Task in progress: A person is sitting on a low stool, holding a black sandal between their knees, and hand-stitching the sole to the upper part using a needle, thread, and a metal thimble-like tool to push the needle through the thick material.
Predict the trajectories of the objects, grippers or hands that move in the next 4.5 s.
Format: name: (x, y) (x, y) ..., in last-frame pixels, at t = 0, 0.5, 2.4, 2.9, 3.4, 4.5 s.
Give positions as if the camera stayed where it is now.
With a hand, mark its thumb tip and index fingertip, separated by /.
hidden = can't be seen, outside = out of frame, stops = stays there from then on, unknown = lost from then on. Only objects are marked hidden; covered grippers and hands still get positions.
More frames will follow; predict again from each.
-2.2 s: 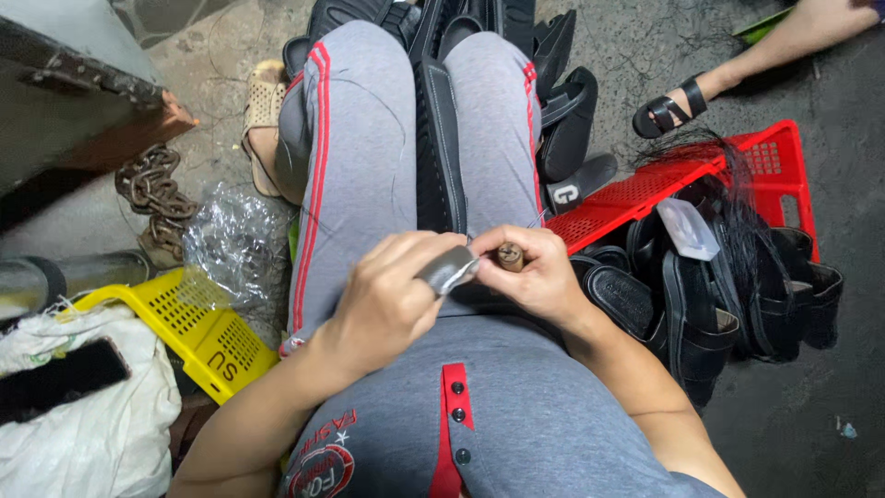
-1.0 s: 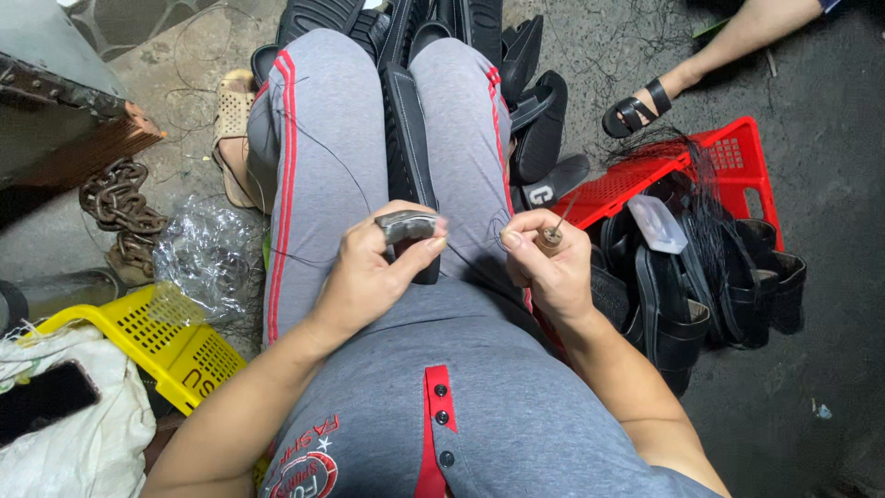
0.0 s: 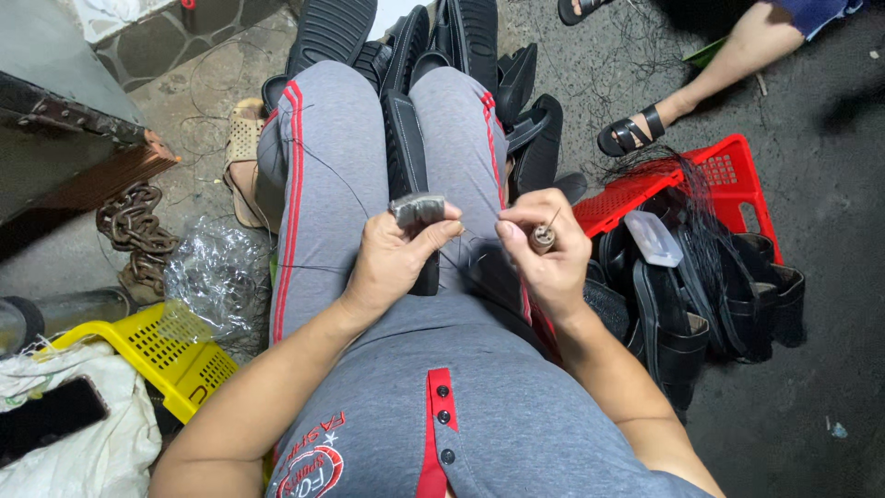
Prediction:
wooden-handled stitching awl: (542, 238) (514, 235) hidden hidden hidden (467, 263)
black sewing thread: (477, 246) (469, 245) (464, 209) (568, 232) (405, 204) (417, 259)
left hand: (458, 220)/(459, 211) (469, 249)/(459, 209) (454, 208)/(460, 197) (528, 262)/(535, 254) (234, 264)/(210, 275) (436, 280)/(404, 193)
right hand: (500, 222)/(500, 211) (469, 245)/(467, 240) unknown

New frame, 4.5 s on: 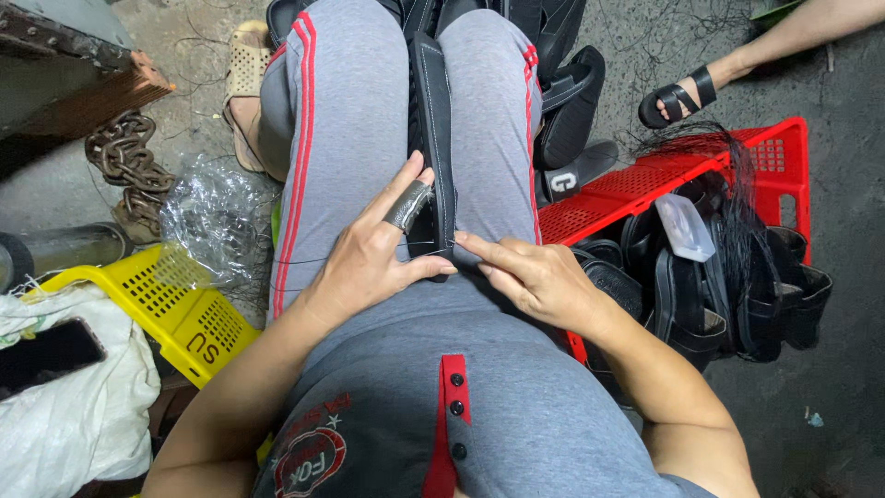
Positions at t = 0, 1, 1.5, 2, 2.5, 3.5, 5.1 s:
wooden-handled stitching awl: (487, 257) (482, 239) (477, 267) (478, 273) (479, 272) (538, 292) hidden
black sewing thread: (431, 250) (431, 250) (427, 272) (432, 275) (431, 265) (482, 260) (507, 256)
left hand: (451, 273)/(425, 174) (457, 257)/(440, 174) (414, 266)/(392, 272) (426, 280)/(428, 279) (421, 274)/(424, 253) (453, 266)/(438, 268) (431, 269)/(413, 254)
right hand: (487, 270)/(463, 236) (476, 252)/(452, 233) (470, 278)/(451, 263) (471, 281)/(452, 269) (471, 282)/(448, 267) (522, 300)/(505, 278) unknown

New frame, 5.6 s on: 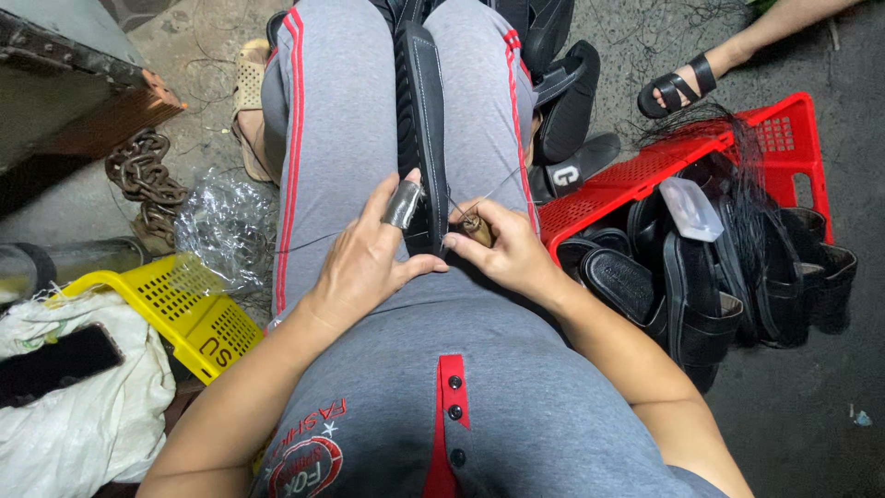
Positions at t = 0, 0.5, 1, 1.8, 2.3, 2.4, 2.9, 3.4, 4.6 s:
wooden-handled stitching awl: (476, 227) (466, 239) (476, 244) (475, 257) (470, 259) (470, 248) (491, 249) (479, 241) (478, 248)
black sandal with stitched edge: (422, 138) (435, 140) (438, 145) (420, 152) stops
black sewing thread: (456, 214) (447, 229) (448, 247) (446, 248) (429, 246) (416, 231) (438, 246) (437, 236) (429, 241)
left hand: (441, 266)/(414, 172) (423, 268)/(413, 174) (448, 267)/(428, 228) (432, 277)/(407, 186) (346, 212)/(340, 225) (315, 184)/(311, 200) (341, 182)/(347, 211) (385, 117)/(396, 131) (404, 115)/(415, 127)
right hand: (451, 243)/(450, 217) (431, 244)/(434, 227) (445, 265)/(434, 233) (455, 274)/(444, 255) (448, 255)/(445, 251) (446, 245)/(443, 242) (459, 262)/(456, 256) (450, 252)/(450, 245) (455, 266)/(458, 258)

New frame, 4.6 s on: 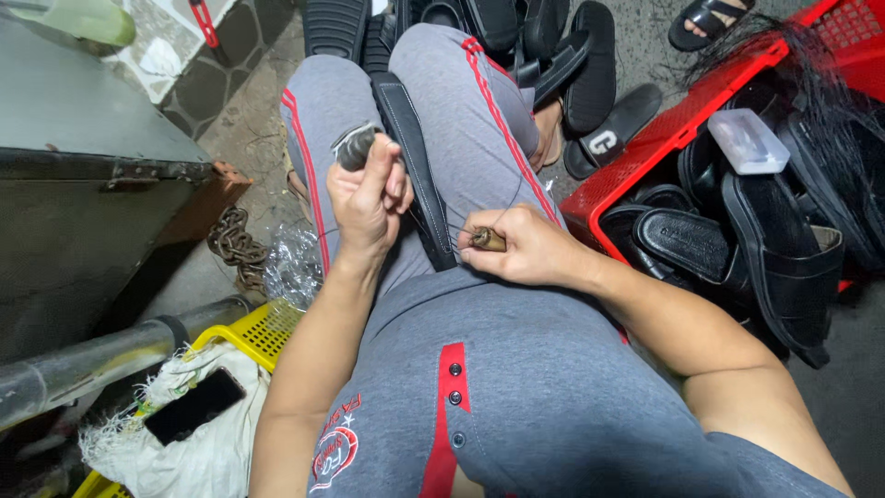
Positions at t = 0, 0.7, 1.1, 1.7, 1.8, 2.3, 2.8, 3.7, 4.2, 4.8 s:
wooden-handled stitching awl: (485, 239) (503, 220) (485, 236) (489, 234) (491, 227) (481, 222) (478, 223) (473, 226) (523, 214) (524, 186)
black sandal with stitched edge: (418, 173) (418, 173) (416, 161) (414, 153) (412, 151) (406, 146) (399, 150) (391, 159) stops
black sewing thread: (445, 243) (459, 235) (459, 235) (505, 231) (509, 225) (485, 220) (483, 220) (433, 233) (468, 227) (470, 226)
left hand: (382, 142)/(396, 148) (339, 135)/(321, 136) (452, 265)/(409, 174) (460, 254)/(418, 172) (461, 252)/(418, 171) (462, 249)/(420, 171) (459, 250)/(418, 169) (408, 238)/(412, 238) (429, 240)/(422, 241) (433, 237)/(407, 260)
right hand: (468, 261)/(469, 254) (492, 230)/(467, 191) (486, 245)/(450, 227) (500, 243)/(454, 224) (497, 241)/(454, 224) (478, 240)/(450, 227) (480, 239)/(448, 226) (468, 239)/(441, 232) (529, 235)/(490, 214) (511, 204)/(497, 176)

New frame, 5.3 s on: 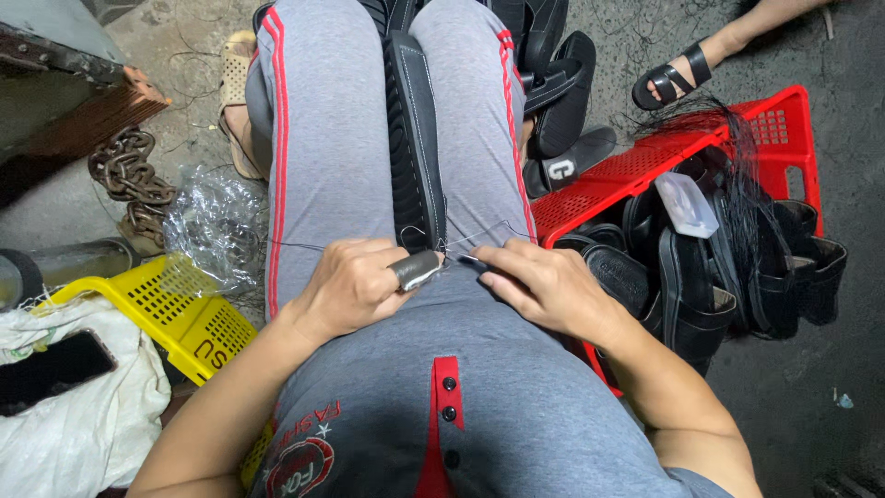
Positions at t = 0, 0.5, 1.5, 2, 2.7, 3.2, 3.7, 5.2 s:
wooden-handled stitching awl: (484, 266) (498, 277) (477, 236) (473, 239) (488, 234) (471, 232) (474, 233) (511, 249)
black sewing thread: (454, 252) (452, 264) (429, 199) (450, 212) (450, 212) (403, 227) (407, 223) (471, 233)
left hand: (425, 277)/(392, 288) (414, 285)/(386, 286) (406, 34)/(411, 60) (320, 109)/(278, 90) (443, 267)/(411, 159) (411, 254)/(387, 239) (401, 229)/(404, 225) (449, 244)/(414, 264)
right hand: (488, 278)/(474, 255) (489, 288)/(468, 267) (445, 261)/(453, 263) (483, 254)/(456, 218) (482, 256)/(448, 225) (458, 249)/(437, 231) (463, 246)/(443, 232) (506, 262)/(492, 239)

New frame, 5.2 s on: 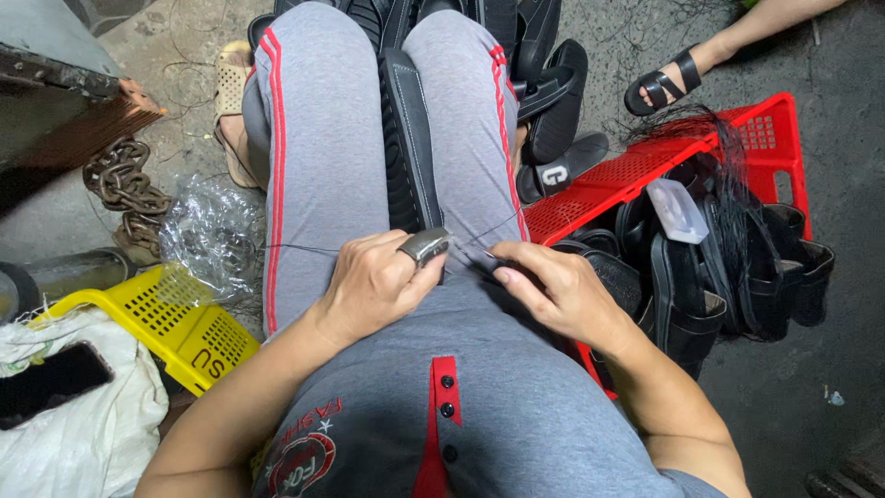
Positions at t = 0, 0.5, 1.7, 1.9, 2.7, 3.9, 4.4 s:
wooden-handled stitching awl: (506, 261) (483, 274) (482, 259) (474, 232) (473, 247) (465, 241) (474, 238)
black sewing thread: (467, 248) (454, 265) (437, 257) (430, 225) (455, 235) (412, 258) (416, 256)
left hand: (445, 258)/(411, 278) (422, 292)/(389, 298) (377, 162)/(381, 183) (386, 24)/(389, 51) (433, 276)/(404, 172) (397, 266)/(403, 266) (397, 261)/(403, 236)
right hand: (501, 274)/(487, 251) (481, 284)/(470, 267) (459, 281)/(461, 278) (446, 258)/(451, 261) (481, 263)/(448, 234) (456, 255)/(435, 241) (465, 255)/(436, 240)

